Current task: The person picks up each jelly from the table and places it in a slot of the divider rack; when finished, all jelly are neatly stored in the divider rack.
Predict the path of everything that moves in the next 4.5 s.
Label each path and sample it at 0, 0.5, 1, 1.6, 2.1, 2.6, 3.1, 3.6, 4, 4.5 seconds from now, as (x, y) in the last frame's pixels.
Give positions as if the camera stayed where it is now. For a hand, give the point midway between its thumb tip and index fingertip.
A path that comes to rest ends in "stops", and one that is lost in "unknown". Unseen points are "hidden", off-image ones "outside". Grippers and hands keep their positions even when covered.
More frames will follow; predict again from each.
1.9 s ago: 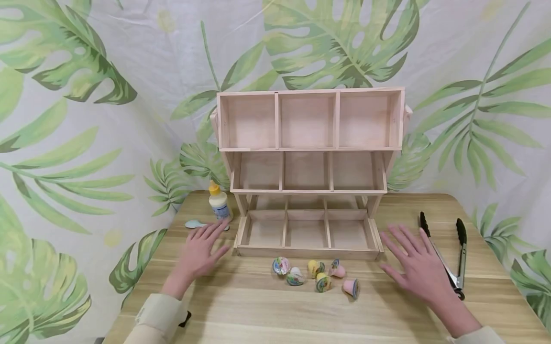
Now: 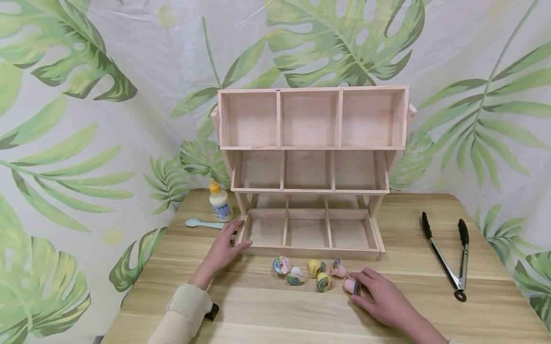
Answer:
pink jelly cup with blue lid: (351, 286) (351, 286) (354, 280) (361, 251) (364, 228) (363, 220) (357, 219) (353, 222) stops
right hand: (337, 283) (338, 282) (341, 275) (349, 248) (353, 225) (350, 217) (342, 216) (339, 220) (337, 223) (336, 224)

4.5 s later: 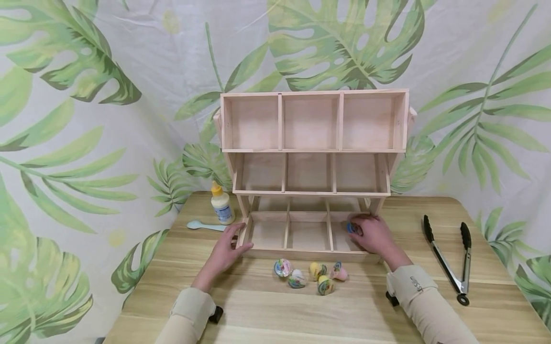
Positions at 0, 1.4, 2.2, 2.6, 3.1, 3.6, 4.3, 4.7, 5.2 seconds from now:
pink jelly cup with colorful lid: (340, 272) (340, 272) (339, 272) (338, 272) (340, 266) (340, 246) (345, 236) stops
right hand: (338, 227) (329, 260) (324, 270) (323, 271) (323, 263) (327, 244) (330, 235) stops

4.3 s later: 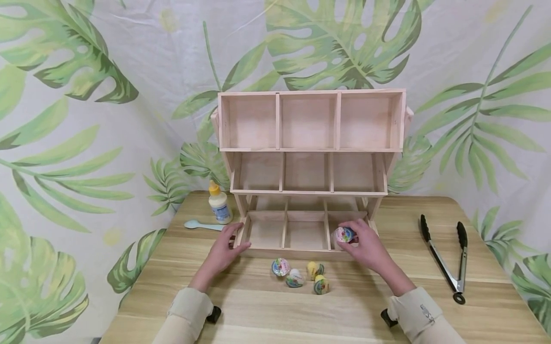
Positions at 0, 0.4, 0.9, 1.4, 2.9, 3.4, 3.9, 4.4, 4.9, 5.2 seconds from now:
yellow jelly cup: (320, 285) (320, 285) (320, 285) (320, 285) (320, 285) (320, 285) (320, 285) (320, 285) (321, 282) (320, 270)
right hand: (328, 235) (328, 233) (326, 234) (327, 237) (325, 237) (311, 266) (308, 279) (307, 281) (307, 277) (308, 266)

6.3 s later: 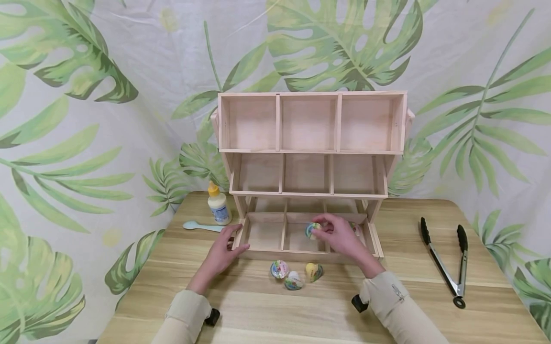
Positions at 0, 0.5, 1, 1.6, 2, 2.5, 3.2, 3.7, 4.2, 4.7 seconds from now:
yellow jelly cup: (313, 230) (306, 223) (296, 224) stops
right hand: (301, 226) (295, 219) (286, 221) (284, 226) (284, 227) (285, 225) (284, 225) (288, 222) (327, 228) (354, 240)

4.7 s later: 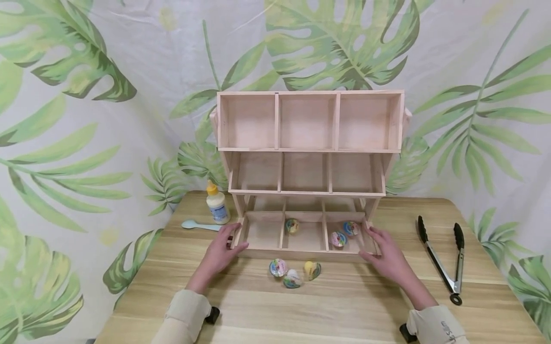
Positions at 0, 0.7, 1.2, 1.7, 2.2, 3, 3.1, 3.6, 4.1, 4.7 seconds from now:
pale pink jelly cup with colorful lid: (278, 268) (278, 268) (278, 268) (278, 269) (276, 264) (298, 239) (302, 238) (308, 237) stops
left hand: (235, 231) (260, 255) (269, 266) (270, 268) (268, 263) (289, 239) (292, 238) (299, 237) stops

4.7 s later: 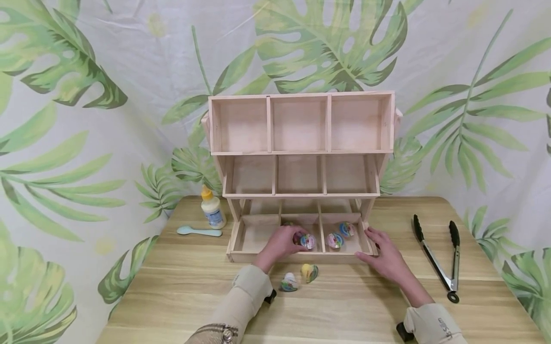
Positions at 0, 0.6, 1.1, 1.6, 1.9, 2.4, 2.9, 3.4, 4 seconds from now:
white jelly cup: (289, 282) (289, 282) (289, 282) (289, 282) (290, 282) (291, 283) (292, 278) (283, 259) (280, 253)
left hand: (298, 241) (297, 239) (285, 244) (280, 273) (283, 279) (283, 279) (284, 274) (277, 255) (273, 247)

